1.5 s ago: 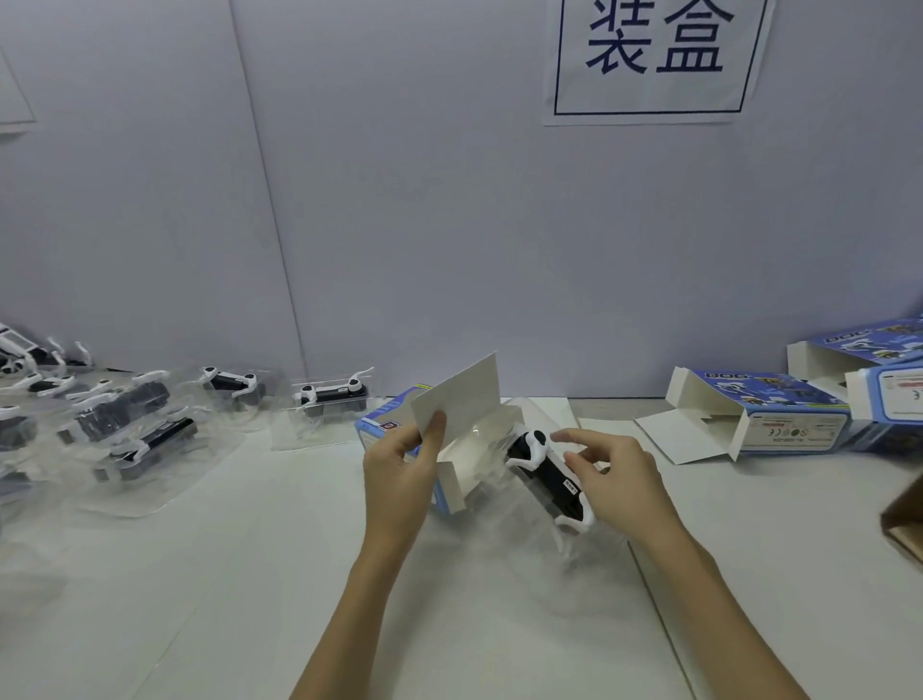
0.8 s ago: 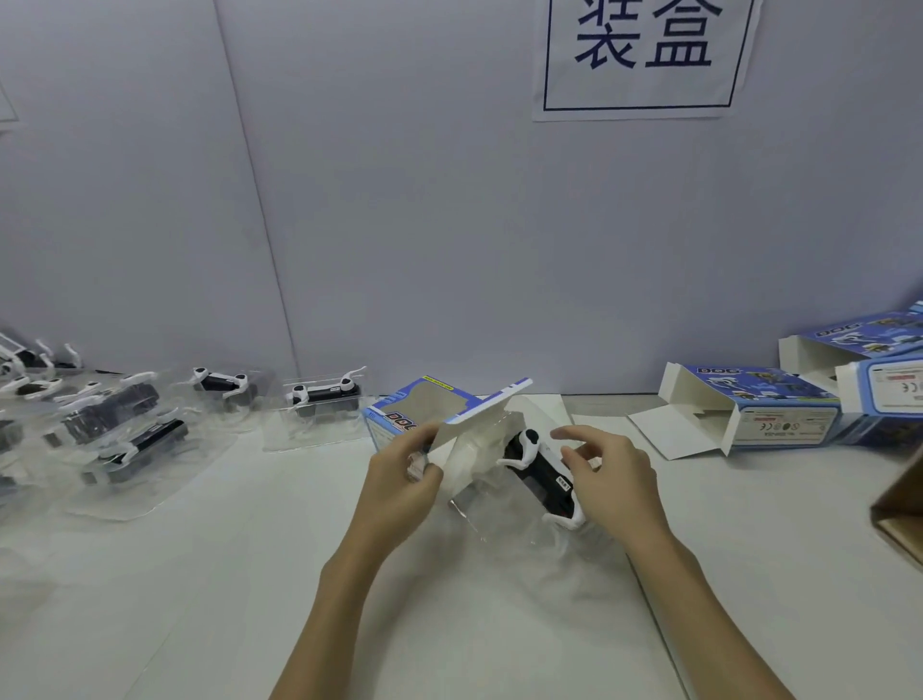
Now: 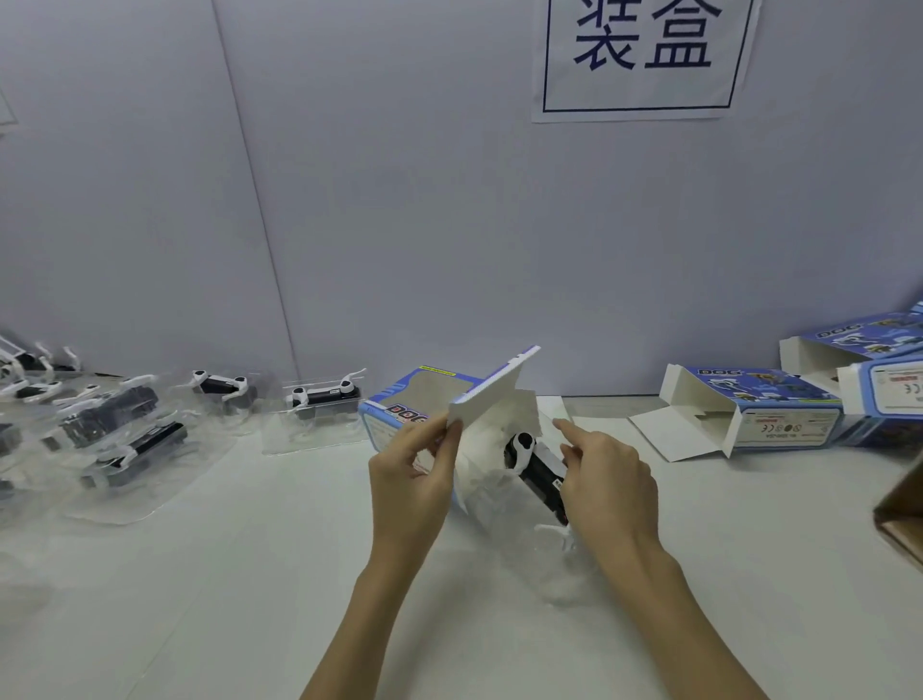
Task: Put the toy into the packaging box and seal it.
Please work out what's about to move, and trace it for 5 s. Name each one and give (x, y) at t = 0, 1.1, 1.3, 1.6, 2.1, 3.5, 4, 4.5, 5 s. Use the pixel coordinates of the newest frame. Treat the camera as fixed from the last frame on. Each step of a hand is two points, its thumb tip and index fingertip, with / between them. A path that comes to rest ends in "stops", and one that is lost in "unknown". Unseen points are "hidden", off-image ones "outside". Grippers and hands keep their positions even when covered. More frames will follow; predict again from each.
black and white toy dog in clear tray: (537, 476) (505, 470) (518, 456) (523, 435) (498, 406) hidden hidden hidden hidden
blue DOG packaging box: (436, 419) (473, 444) (492, 443) (523, 432) (503, 482) (503, 460) (465, 465) (451, 465) (446, 464)
left hand: (454, 430)/(464, 416) (478, 434)/(487, 423) (509, 432)/(516, 411) (520, 478)/(477, 386) (485, 430)/(460, 377) (492, 428)/(439, 380) (538, 517)/(488, 393) (541, 505)/(488, 390) (537, 498)/(518, 410)
right hand: (577, 451)/(556, 417) (519, 461)/(530, 441) (540, 433)/(564, 449) (583, 400)/(597, 443) (546, 417)/(557, 362) (532, 417)/(557, 405) (552, 418)/(550, 415) (531, 425)/(528, 384) (524, 424)/(517, 375)

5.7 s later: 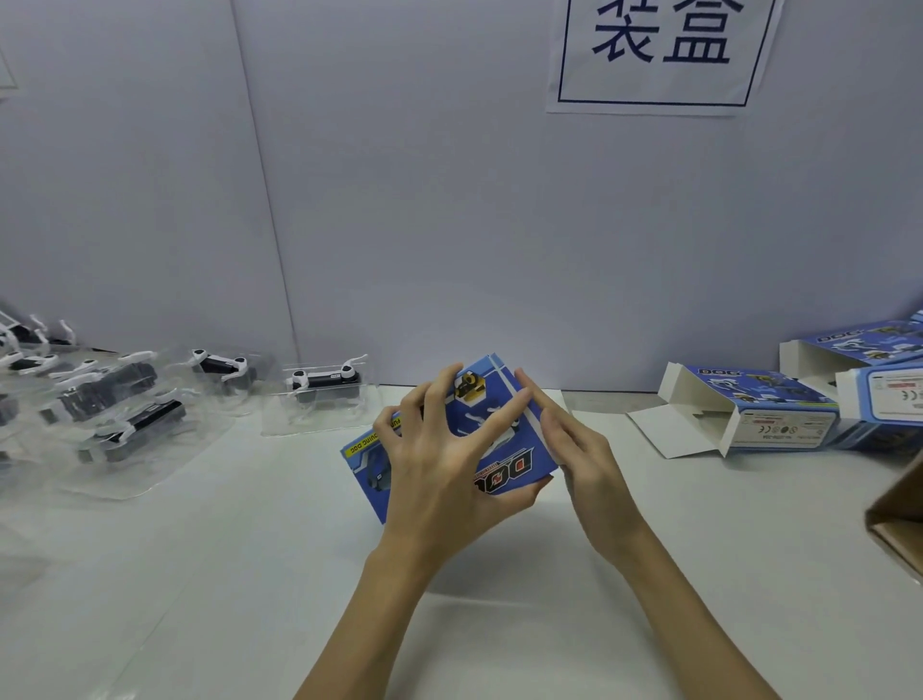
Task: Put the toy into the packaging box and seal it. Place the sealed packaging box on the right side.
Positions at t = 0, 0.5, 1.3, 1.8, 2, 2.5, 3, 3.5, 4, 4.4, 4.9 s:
black and white toy dog in clear tray: hidden hidden hidden hidden hidden hidden (521, 416) (507, 423) (531, 398) hidden hidden
blue DOG packaging box: (451, 445) (441, 443) (436, 440) (439, 440) (462, 434) (453, 430) (525, 427) (502, 435) (525, 419) outside hidden
left hand: (542, 465)/(512, 386) (537, 453)/(503, 373) (521, 448)/(488, 389) (524, 451)/(489, 376) (533, 469)/(500, 374) (429, 400)/(382, 405) (500, 429)/(477, 397) (463, 420)/(450, 403) (440, 416)/(434, 403) (441, 422)/(477, 443) (447, 426)/(485, 453)
right hand: (544, 413)/(523, 376) (530, 417)/(516, 372) (497, 440)/(511, 374) (505, 439)/(502, 391) (522, 423)/(528, 385) (495, 474)/(534, 375) (571, 402)/(579, 409) (594, 391)/(569, 412) (598, 397)/(573, 438) (766, 381)/(798, 381) (710, 469)/(709, 434)

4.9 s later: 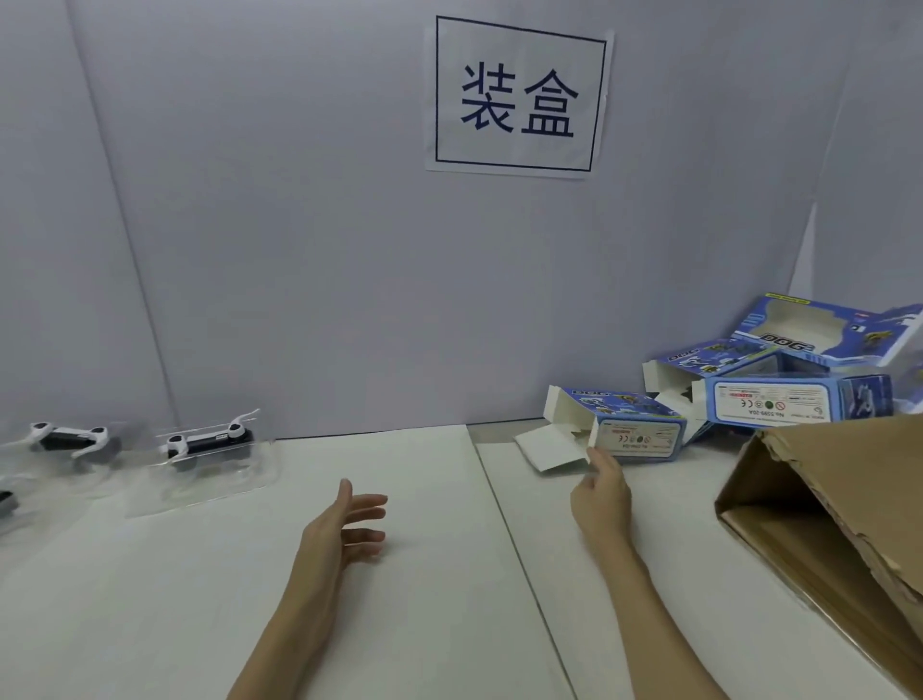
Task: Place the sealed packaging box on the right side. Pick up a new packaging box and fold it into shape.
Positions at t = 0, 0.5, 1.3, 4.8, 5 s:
blue DOG packaging box: (620, 423) (446, 453) (435, 499) (329, 500) (327, 503)
black and white toy dog in clear tray: hidden hidden hidden (386, 406) (481, 446)
left hand: (345, 479)/(387, 502) (433, 514)/(371, 431) (438, 532)/(356, 426) (405, 533)/(390, 490) (404, 523)/(381, 500)
right hand: (595, 485)/(592, 453) (526, 410)/(521, 385) (447, 440)/(465, 401) (379, 443)/(398, 404) (457, 475)/(482, 449)

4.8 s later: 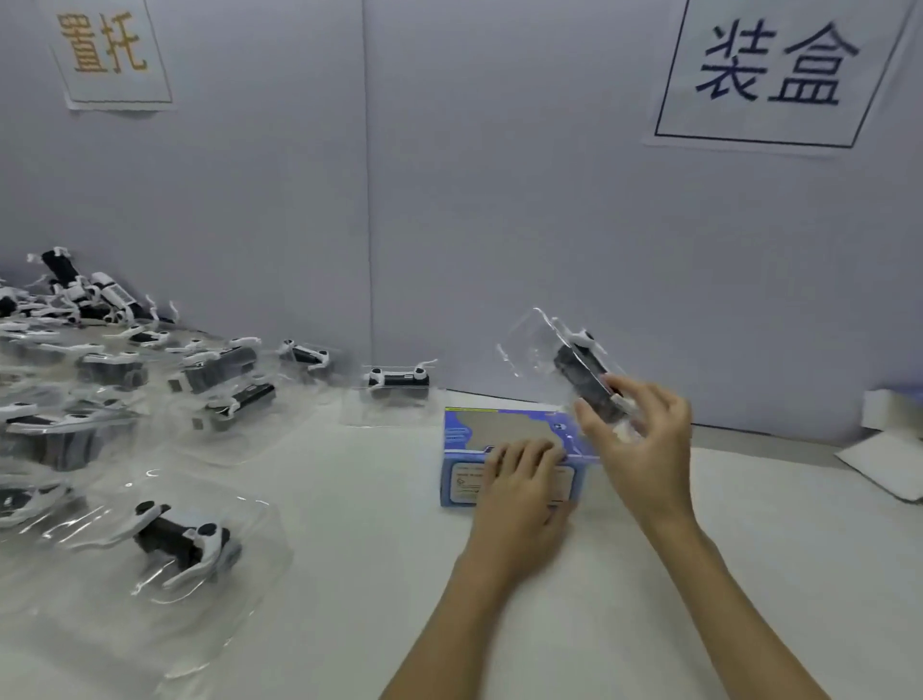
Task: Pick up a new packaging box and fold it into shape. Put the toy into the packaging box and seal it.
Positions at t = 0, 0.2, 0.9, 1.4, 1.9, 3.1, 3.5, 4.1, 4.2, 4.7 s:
blue DOG packaging box: (508, 452) (507, 453) (493, 432) (503, 423) (504, 416) (511, 417) (554, 443) (571, 446) (586, 449) (590, 448)
black and white toy dog in clear tray: (588, 378) (665, 438) (646, 500) (591, 502) (608, 468) (603, 472) (604, 479) (592, 459) (604, 462) (592, 447)
left hand: (574, 500)/(563, 458) (574, 492)/(553, 464) (488, 458)/(508, 421) (491, 430)/(509, 406) (479, 409)/(492, 406) (515, 436)/(532, 413) (567, 460)/(581, 444) (569, 432)/(574, 427) (591, 450)/(595, 430) (554, 413)/(540, 391)
right hand: (572, 411)/(595, 379) (632, 461)/(662, 442) (655, 515)/(686, 470) (609, 519)/(607, 476) (625, 488)/(618, 445) (610, 485)/(630, 432) (647, 463)/(652, 426) (603, 473)/(616, 451) (614, 467)/(638, 453) (611, 453)/(641, 426)

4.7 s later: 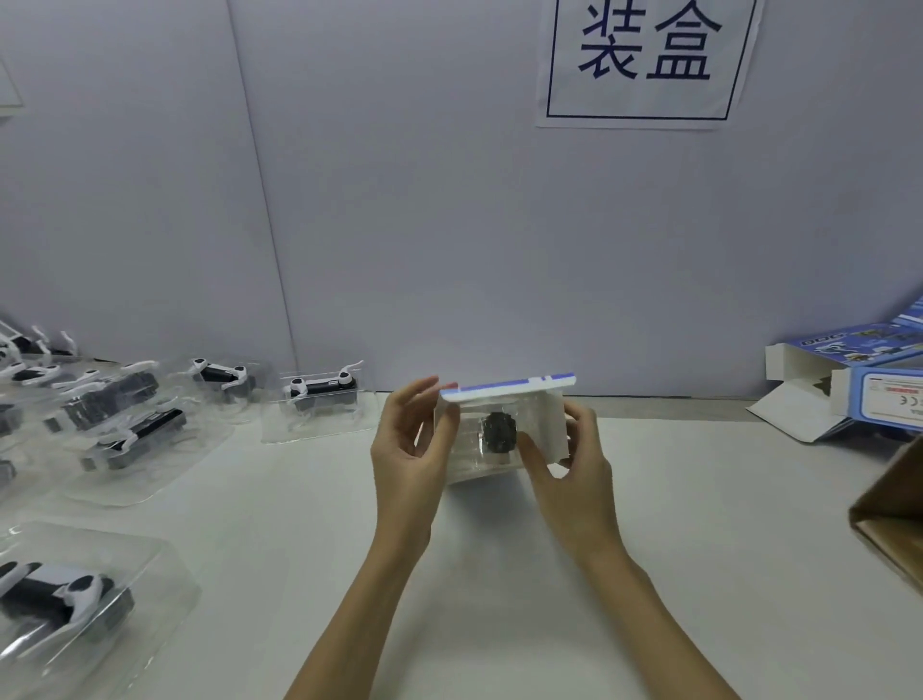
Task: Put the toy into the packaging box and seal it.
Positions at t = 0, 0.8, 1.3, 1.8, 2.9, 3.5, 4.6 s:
blue DOG packaging box: (498, 433) (511, 492) (510, 491) (514, 484) (466, 438) (469, 447) (472, 450)
black and white toy dog in clear tray: (499, 432) (501, 410) (503, 412) hidden hidden hidden hidden
left hand: (455, 403)/(441, 381) (493, 418)/(475, 377) (491, 417)/(487, 414) (498, 421)/(449, 382) (529, 481)/(467, 377) (539, 497)/(509, 393) (544, 494)/(542, 413)
right hand: (521, 435)/(547, 405) (557, 402)/(548, 376) (556, 401)/(545, 402) (588, 400)/(554, 388) (548, 419)/(547, 421) (548, 416)/(549, 372) (551, 425)/(548, 377)

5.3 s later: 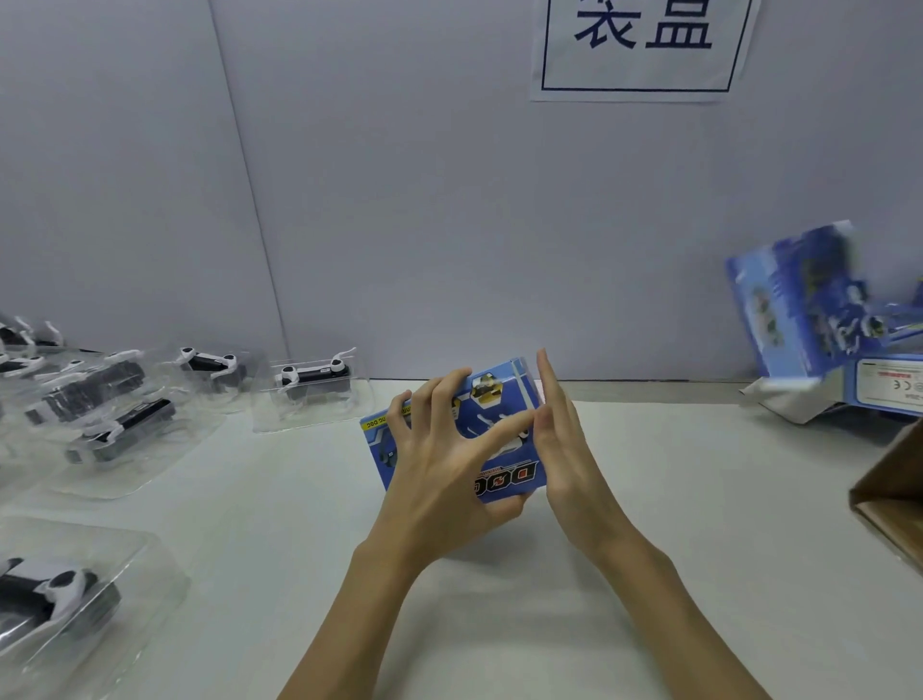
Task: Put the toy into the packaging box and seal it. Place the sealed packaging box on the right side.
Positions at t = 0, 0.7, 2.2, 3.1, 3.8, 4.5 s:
blue DOG packaging box: (457, 437) (451, 430) (450, 426) (454, 429) (485, 434) (506, 447)
black and white toy dog in clear tray: hidden hidden hidden hidden (486, 427) (508, 438)
left hand: (531, 482)/(522, 403) (529, 471)/(507, 389) (521, 467)/(488, 373) (463, 410)/(417, 416) (435, 403)/(420, 376) (396, 397)/(426, 406)
right hand: (538, 405)/(537, 353) (536, 408)/(529, 360) (507, 428)/(512, 376) (471, 468)/(496, 371) (547, 409)/(542, 418) (579, 394)/(577, 425)

